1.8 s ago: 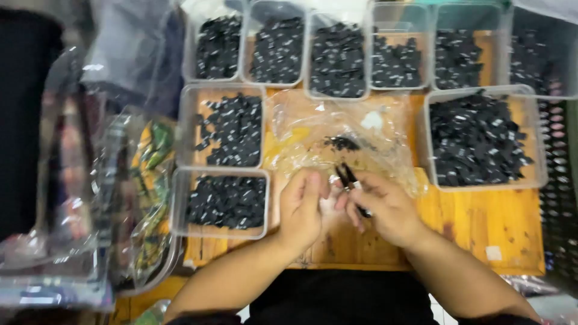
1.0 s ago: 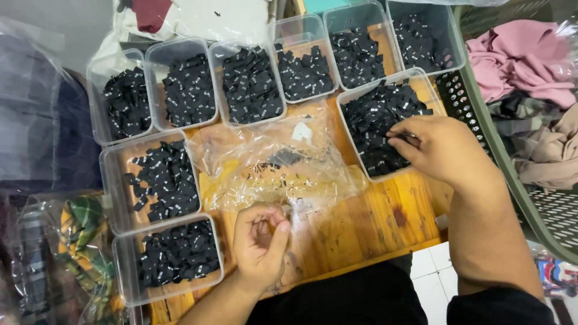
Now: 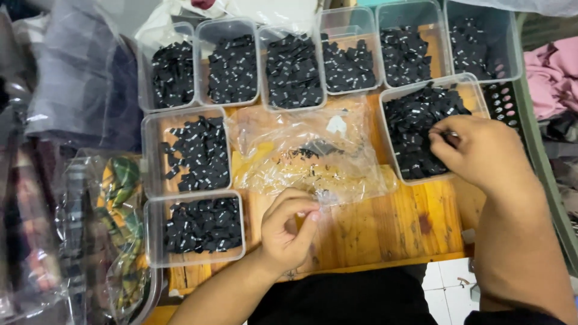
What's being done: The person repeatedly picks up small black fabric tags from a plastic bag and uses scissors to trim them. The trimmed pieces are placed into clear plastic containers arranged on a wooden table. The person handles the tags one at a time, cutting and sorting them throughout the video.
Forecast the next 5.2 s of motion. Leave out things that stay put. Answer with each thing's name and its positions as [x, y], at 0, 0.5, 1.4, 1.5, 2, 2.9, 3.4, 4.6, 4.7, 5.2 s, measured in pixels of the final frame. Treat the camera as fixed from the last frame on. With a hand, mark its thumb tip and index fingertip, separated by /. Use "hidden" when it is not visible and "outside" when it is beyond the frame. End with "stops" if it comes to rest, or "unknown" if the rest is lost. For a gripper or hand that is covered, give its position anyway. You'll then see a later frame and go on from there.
small black thread snips: [449, 137] [445, 139] [339, 189] [330, 184] [348, 186] [354, 177] hidden [329, 192] stops
small black fabric tag: hidden [407, 146] [305, 187] [301, 185] [313, 192] [319, 184] [314, 184] stops
left hand: [317, 211]/[319, 207] [316, 212]/[319, 200] [295, 190]/[300, 186] [295, 189]/[300, 182] [303, 192]/[304, 181] [310, 190]/[309, 176] [311, 190]/[313, 177] [306, 189]/[310, 184] stops
right hand: [436, 138]/[435, 134] [409, 147]/[411, 155] [322, 194]/[318, 188] [331, 192]/[315, 182] [326, 196]/[323, 190] [332, 186]/[329, 186] [341, 303]/[318, 320] [331, 203]/[325, 187] stops

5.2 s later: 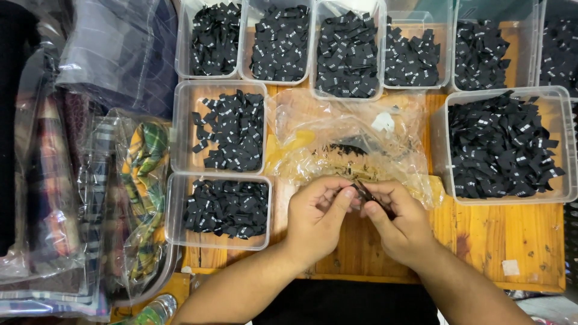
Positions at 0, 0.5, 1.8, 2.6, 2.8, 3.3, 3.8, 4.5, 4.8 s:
right hand: [367, 208]/[363, 188] [367, 198]/[362, 186] [363, 200]/[363, 192] [361, 198]/[361, 189] stops

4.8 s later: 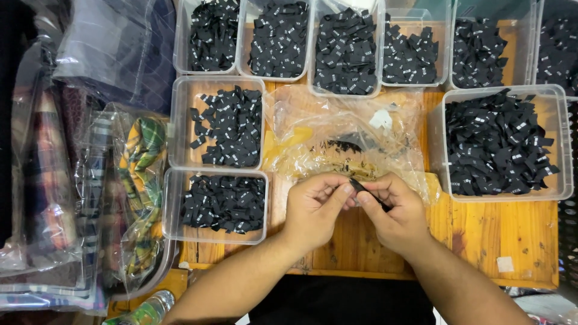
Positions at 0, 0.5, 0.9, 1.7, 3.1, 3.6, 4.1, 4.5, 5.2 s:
small black thread snips: [369, 194] [369, 193] [371, 184] [384, 208] [390, 200] [383, 202] [384, 196] [381, 193] [391, 192]
small black fabric tag: [352, 181] [353, 181] [352, 180] [343, 175] [351, 184] [349, 186] [352, 193] [358, 186] [363, 193]
left hand: [349, 185]/[353, 183] [349, 185]/[353, 187] [348, 181]/[353, 179] [344, 186]/[346, 169] [352, 187]/[357, 180] [354, 194]/[349, 162] [357, 203]/[344, 156] [355, 199]/[346, 156] [361, 201]/[357, 172]
right hand: [361, 192]/[360, 183] [362, 192]/[361, 183] [371, 186]/[369, 175] [372, 207]/[373, 195] [373, 190]/[372, 179] [368, 192]/[360, 182] [371, 190]/[365, 183] [371, 187]/[365, 187] [373, 187]/[371, 182]

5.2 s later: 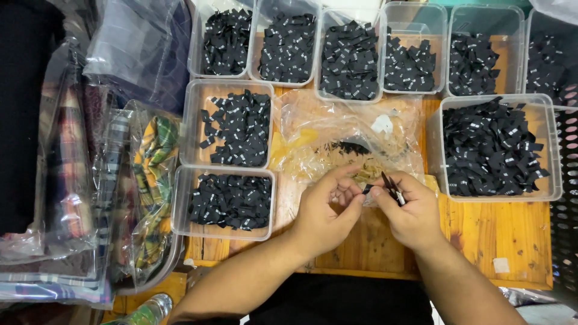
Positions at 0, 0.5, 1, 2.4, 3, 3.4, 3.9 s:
small black thread snips: [393, 190] [388, 186] [377, 195] stops
small black fabric tag: [367, 190] [358, 182] [352, 178] [355, 184] stops
left hand: [365, 197]/[362, 169] [353, 186]/[357, 178] [348, 181]/[352, 173] [352, 186]/[355, 182] stops
right hand: [375, 185]/[374, 180] [383, 188]/[376, 176] [373, 195]/[372, 178] [369, 199]/[373, 191] stops

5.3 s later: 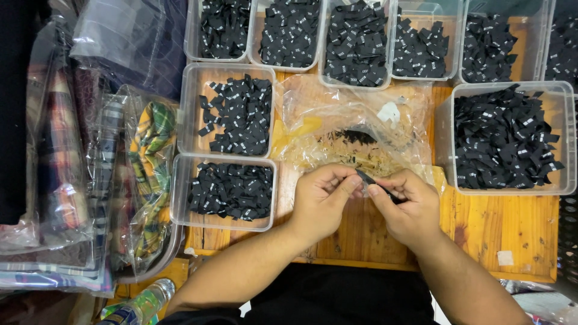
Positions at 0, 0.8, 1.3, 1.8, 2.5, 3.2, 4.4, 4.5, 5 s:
small black thread snips: [379, 187] [383, 174] [387, 186] [419, 89] [435, 65] [517, 174] [504, 191] [482, 190] [414, 196]
small black fabric tag: [359, 172] [352, 168] [363, 180] [392, 84] [415, 59] hidden hidden hidden hidden
small black fabric tag: hidden hidden hidden hidden hidden hidden [456, 173] [431, 175] [369, 183]
left hand: [359, 176]/[361, 177] [344, 173]/[357, 159] [356, 183]/[360, 161] [352, 183]/[362, 191] [352, 185]/[364, 185] [370, 189]/[379, 183] [370, 192]/[377, 178] [369, 193]/[377, 178] [364, 182]/[367, 169]
right hand: [374, 184]/[377, 181] [385, 180]/[389, 165] [373, 181]/[377, 172] [399, 90]/[402, 90] [418, 57]/[418, 64] [502, 180]/[497, 166] [462, 170]/[467, 168] [436, 173]/[438, 170] [376, 187]/[382, 164]

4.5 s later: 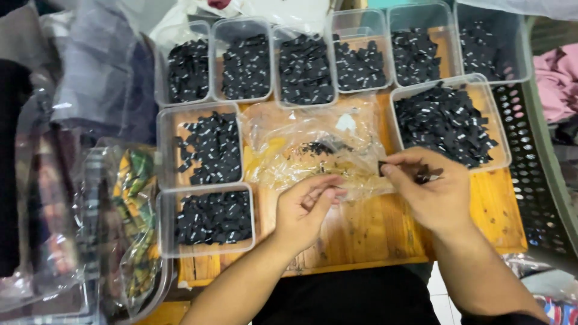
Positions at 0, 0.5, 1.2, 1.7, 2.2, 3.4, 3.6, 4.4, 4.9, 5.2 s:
small black thread snips: [424, 172] [372, 189] [375, 188] [375, 186] [368, 187] [346, 187] [348, 190] stops
small black fabric tag: [382, 168] [331, 184] [331, 182] [335, 185] [330, 189] [323, 178] [323, 179] stops
left hand: [333, 193]/[338, 178] [326, 184]/[326, 172] [322, 185]/[320, 179] [325, 189]/[323, 185] [336, 191]/[332, 175] [318, 182]/[320, 177] [319, 182]/[322, 175] [321, 185]/[323, 181] stops
right hand: [386, 165]/[387, 162] [340, 187]/[340, 166] [343, 189]/[345, 171] [346, 182]/[347, 165] [340, 188]/[345, 164] [344, 189]/[341, 179] [344, 191]/[342, 180] [343, 194]/[346, 183] stops

